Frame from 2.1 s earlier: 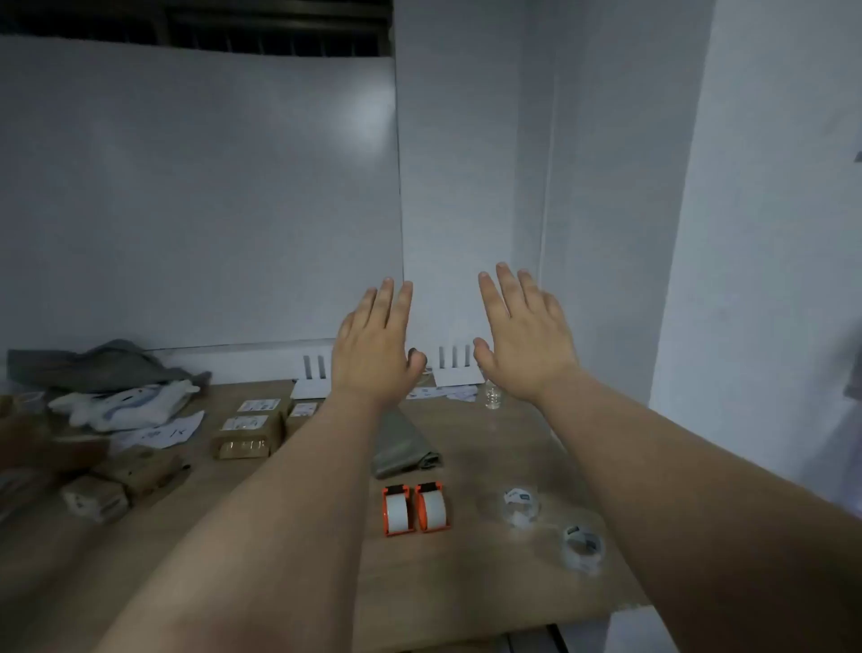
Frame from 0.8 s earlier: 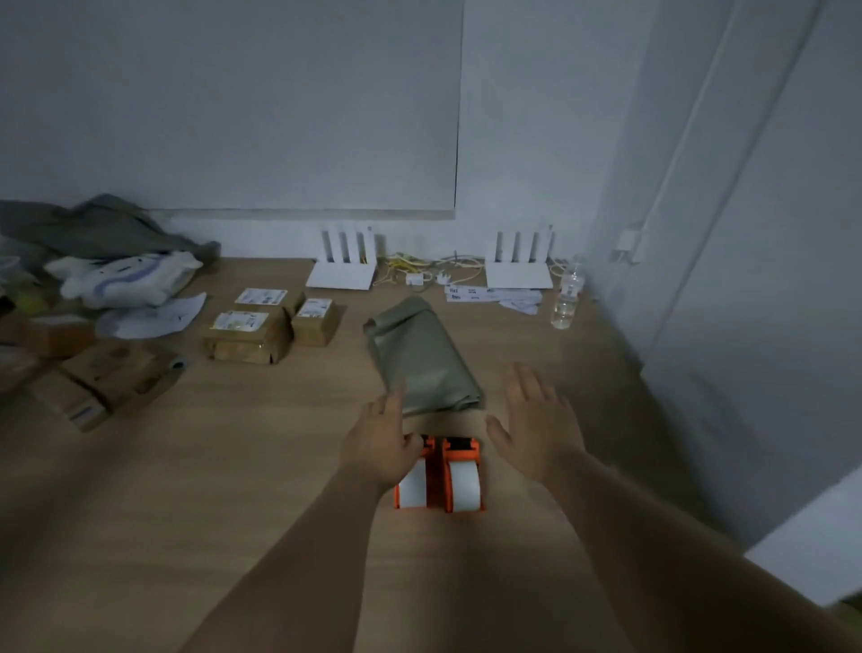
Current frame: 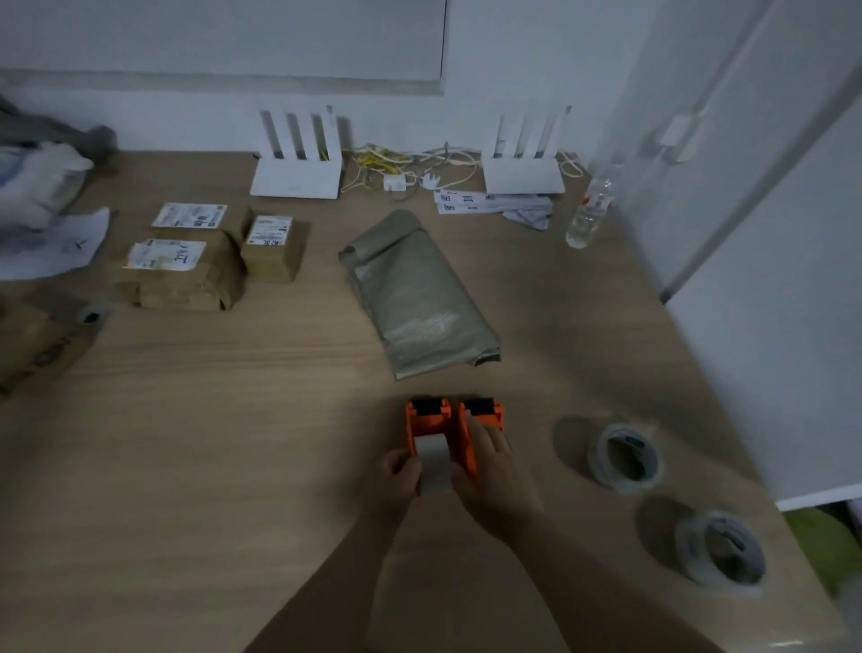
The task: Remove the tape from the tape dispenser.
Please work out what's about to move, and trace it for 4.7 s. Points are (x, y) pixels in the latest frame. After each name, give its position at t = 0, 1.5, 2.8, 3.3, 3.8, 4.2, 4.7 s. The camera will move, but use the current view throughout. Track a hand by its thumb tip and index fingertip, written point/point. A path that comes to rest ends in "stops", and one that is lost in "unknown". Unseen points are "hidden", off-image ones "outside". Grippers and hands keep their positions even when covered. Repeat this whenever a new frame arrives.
thin whitish tape roll: (434, 462) (427, 428) (573, 361) (562, 365) stops
left hand: (420, 460)/(427, 468) (417, 405)/(432, 402) (410, 425)/(418, 436) (399, 440)/(407, 443) (408, 462)/(425, 462) (416, 464)/(408, 456) (485, 442)/(477, 436)
right hand: (453, 468)/(469, 414) (458, 429)/(452, 404) (572, 381)/(569, 381) (562, 389)/(562, 383) (510, 439)/(505, 450) (517, 446)/(510, 459) (528, 462)/(527, 474)

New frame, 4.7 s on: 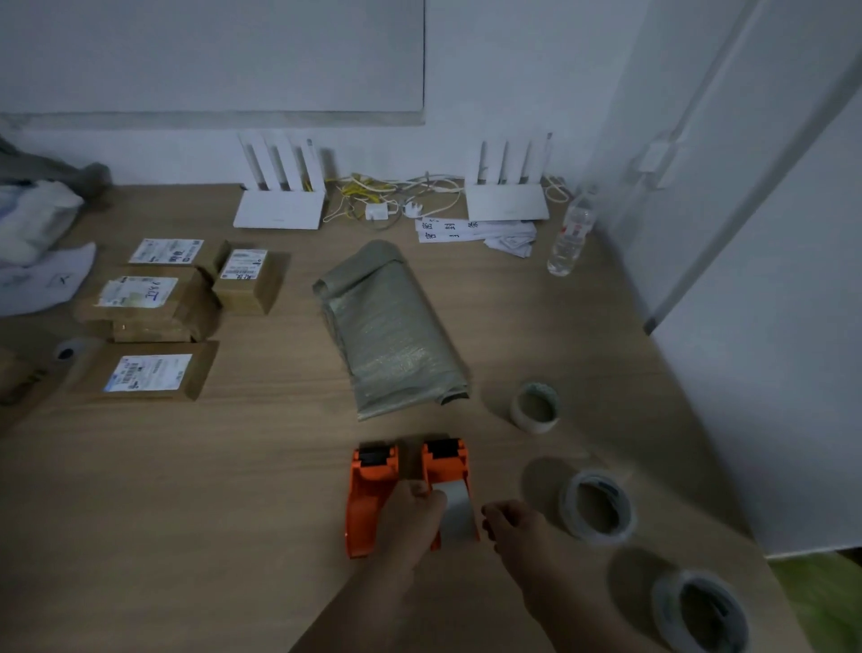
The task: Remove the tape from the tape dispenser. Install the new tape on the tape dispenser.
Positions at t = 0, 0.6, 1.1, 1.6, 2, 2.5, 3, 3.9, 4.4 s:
orange tape dispenser: (448, 489) (456, 488) (459, 468) (452, 469) (454, 480) (463, 472) (464, 471) (466, 496) (466, 496)
thin whitish tape roll: (454, 510) (453, 507) (452, 477) (447, 475) (454, 486) (580, 428) (607, 396) (611, 408) (611, 408)
left hand: (438, 492)/(433, 484) (448, 503)/(457, 498) (444, 462)/(457, 466) (434, 457)/(452, 455) (448, 471)/(459, 464) (456, 472)/(468, 462) (456, 478)/(464, 465) (462, 499)/(467, 484) (464, 518)/(461, 501)
right hand: (488, 513)/(483, 527) (494, 519)/(489, 522) (482, 509)/(474, 503) (488, 483)/(483, 482) (464, 473)/(463, 483) (585, 436)/(598, 446) (606, 412)/(597, 401) (587, 475)/(586, 460) (583, 509)/(586, 517)

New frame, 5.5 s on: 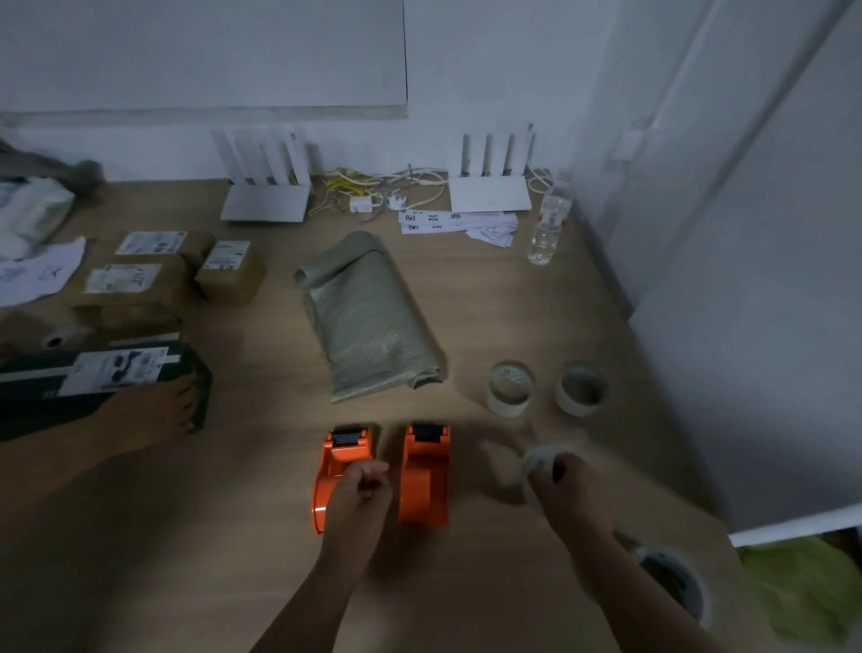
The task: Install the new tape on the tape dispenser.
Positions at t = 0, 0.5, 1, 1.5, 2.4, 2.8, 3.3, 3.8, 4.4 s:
orange tape dispenser: (338, 471) (337, 482) (342, 480) (343, 482) (326, 433) (343, 429) (338, 433) (343, 441) (345, 441)
clear tape roll with printed core: (548, 474) (443, 457) (372, 455) (367, 455) (346, 454) (336, 463) (326, 466) (330, 477) (323, 472)
left hand: (384, 486)/(391, 471) (312, 470)/(314, 464) (331, 483)/(332, 502) (330, 479)/(345, 483) (307, 440)/(325, 441) (321, 444)/(344, 444) (341, 468)/(343, 437) (346, 481)/(346, 455) (337, 456)/(344, 444)
right hand: (534, 464)/(545, 483) (446, 457)/(452, 477) (382, 456)/(383, 468) (376, 462)/(376, 463) (365, 481)/(356, 465) (353, 478)/(344, 451) (369, 418)/(358, 434) (334, 403)/(332, 408) (319, 368)/(323, 369)

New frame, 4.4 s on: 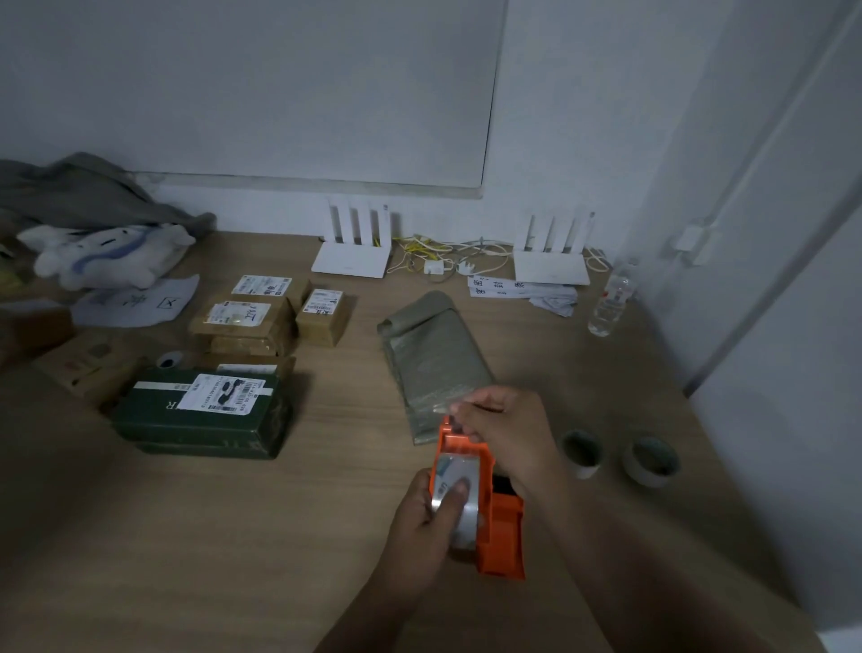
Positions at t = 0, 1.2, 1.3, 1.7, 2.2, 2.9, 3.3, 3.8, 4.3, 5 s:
orange tape dispenser: (461, 477) (457, 472) (456, 466) (450, 467) (447, 449) (449, 451) (446, 453) (432, 458) (435, 480) (419, 532)
clear tape roll with printed core: (457, 499) (457, 493) (455, 489) (445, 491) (446, 485) (447, 493) (442, 496) (422, 490) (424, 502) (407, 548)
left hand: (463, 487)/(466, 478) (474, 490)/(462, 476) (470, 479)/(465, 472) (445, 465)/(454, 481) (450, 471)/(457, 469) (444, 489)/(451, 488) (436, 486)/(449, 479) (418, 469)/(434, 478) (390, 488)/(394, 499) (405, 546)/(385, 526)
right hand: (457, 407)/(456, 408) (482, 320)/(484, 328) (479, 314)/(482, 323) (465, 297)/(468, 305) (474, 294)/(478, 305) (440, 368)/(458, 374) (462, 368)/(461, 375) (462, 458)/(435, 479) (430, 503)/(451, 501) (440, 551)/(451, 505)

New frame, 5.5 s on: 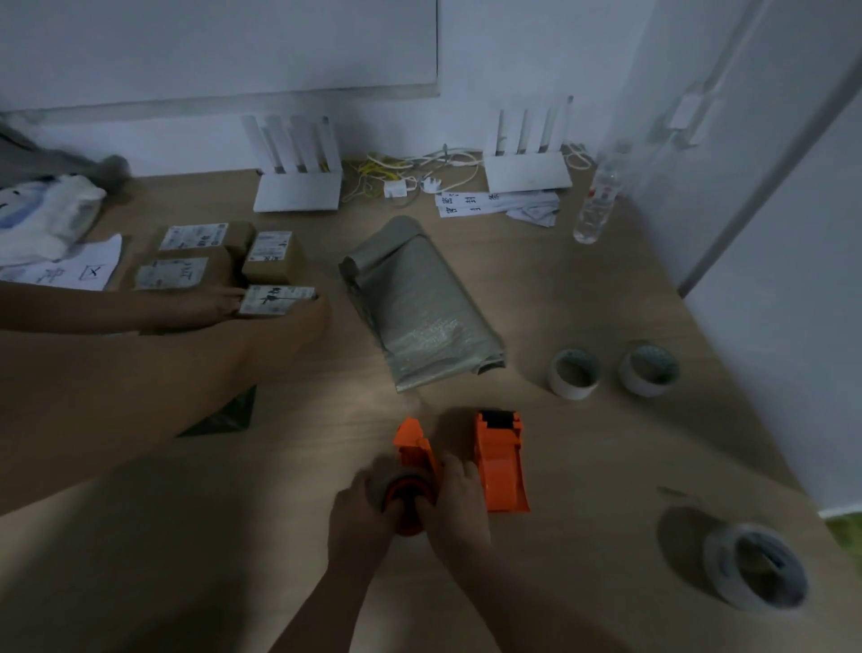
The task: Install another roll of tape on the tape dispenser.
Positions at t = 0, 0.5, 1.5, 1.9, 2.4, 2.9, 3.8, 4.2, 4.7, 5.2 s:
orange tape dispenser: (500, 460) (500, 460) (500, 460) (500, 460) (500, 460) (500, 460) (507, 451) (483, 411) (481, 397) (498, 391)
clear tape roll with printed core: (756, 567) (756, 567) (808, 568) (799, 570) (746, 504) (617, 456) (593, 447) (558, 424) (537, 422) (523, 419)
left hand: (402, 501)/(379, 479) (515, 442)/(509, 409) (675, 491)/(673, 463) (653, 492)/(657, 470) (605, 452)/(615, 448) (477, 454)/(489, 442) (493, 443)/(502, 446) (476, 417)/(480, 428) (476, 412)/(494, 413) (499, 412)/(519, 406)
right hand: (420, 500)/(438, 458) (527, 426)/(537, 404) (731, 545)/(736, 557) (720, 547)/(735, 557) (717, 498)/(714, 516) (602, 452)/(591, 455) (581, 453)/(568, 452) (549, 425)/(533, 413) (535, 415)/(515, 408) (525, 416)/(500, 403)

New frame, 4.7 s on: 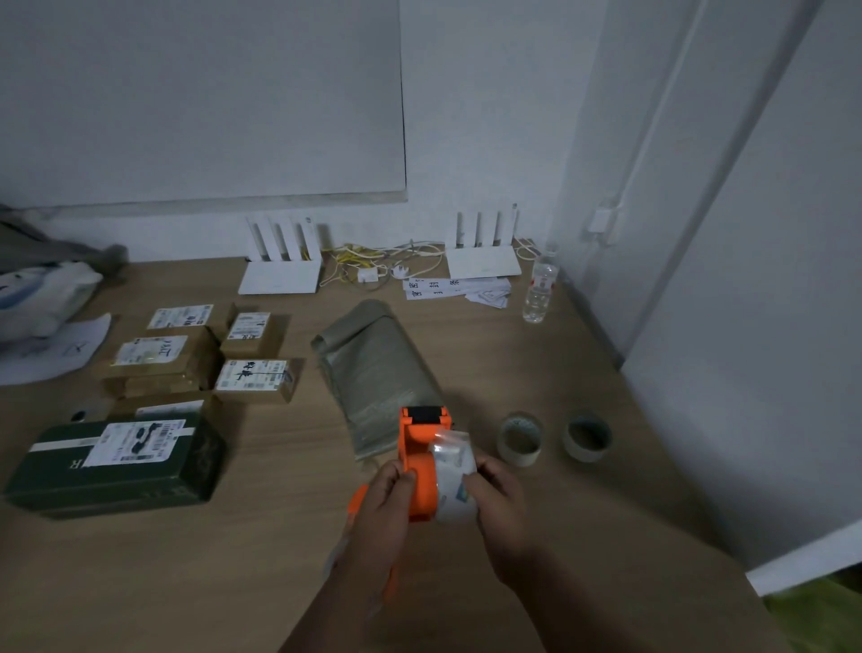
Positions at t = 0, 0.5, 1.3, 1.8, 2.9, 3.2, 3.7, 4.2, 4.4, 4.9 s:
orange tape dispenser: (423, 462) (436, 455) (444, 470) (451, 480) (444, 485) (440, 467) (435, 458) (437, 456) (437, 458) (429, 456)
clear tape roll with printed core: (454, 478) (441, 476) (441, 486) (441, 494) (433, 504) (435, 498) (429, 493) (431, 496) (431, 496) (420, 494)
left hand: (413, 474)/(429, 474) (431, 473)/(449, 468) (451, 512)/(445, 489) (457, 509)/(446, 494) (452, 505)/(437, 505) (448, 497)/(439, 509) (434, 490)/(428, 505) (434, 496)/(426, 505) (434, 497)/(428, 507) (417, 485)/(419, 495)
right hand: (463, 475)/(446, 469) (453, 476)/(431, 465) (431, 420)/(436, 426) (440, 401)/(441, 415) (448, 369)/(461, 394) (445, 350)/(450, 364) (443, 354)/(449, 364) (434, 389)/(444, 396) (437, 387)/(442, 392) (456, 435)/(428, 459)

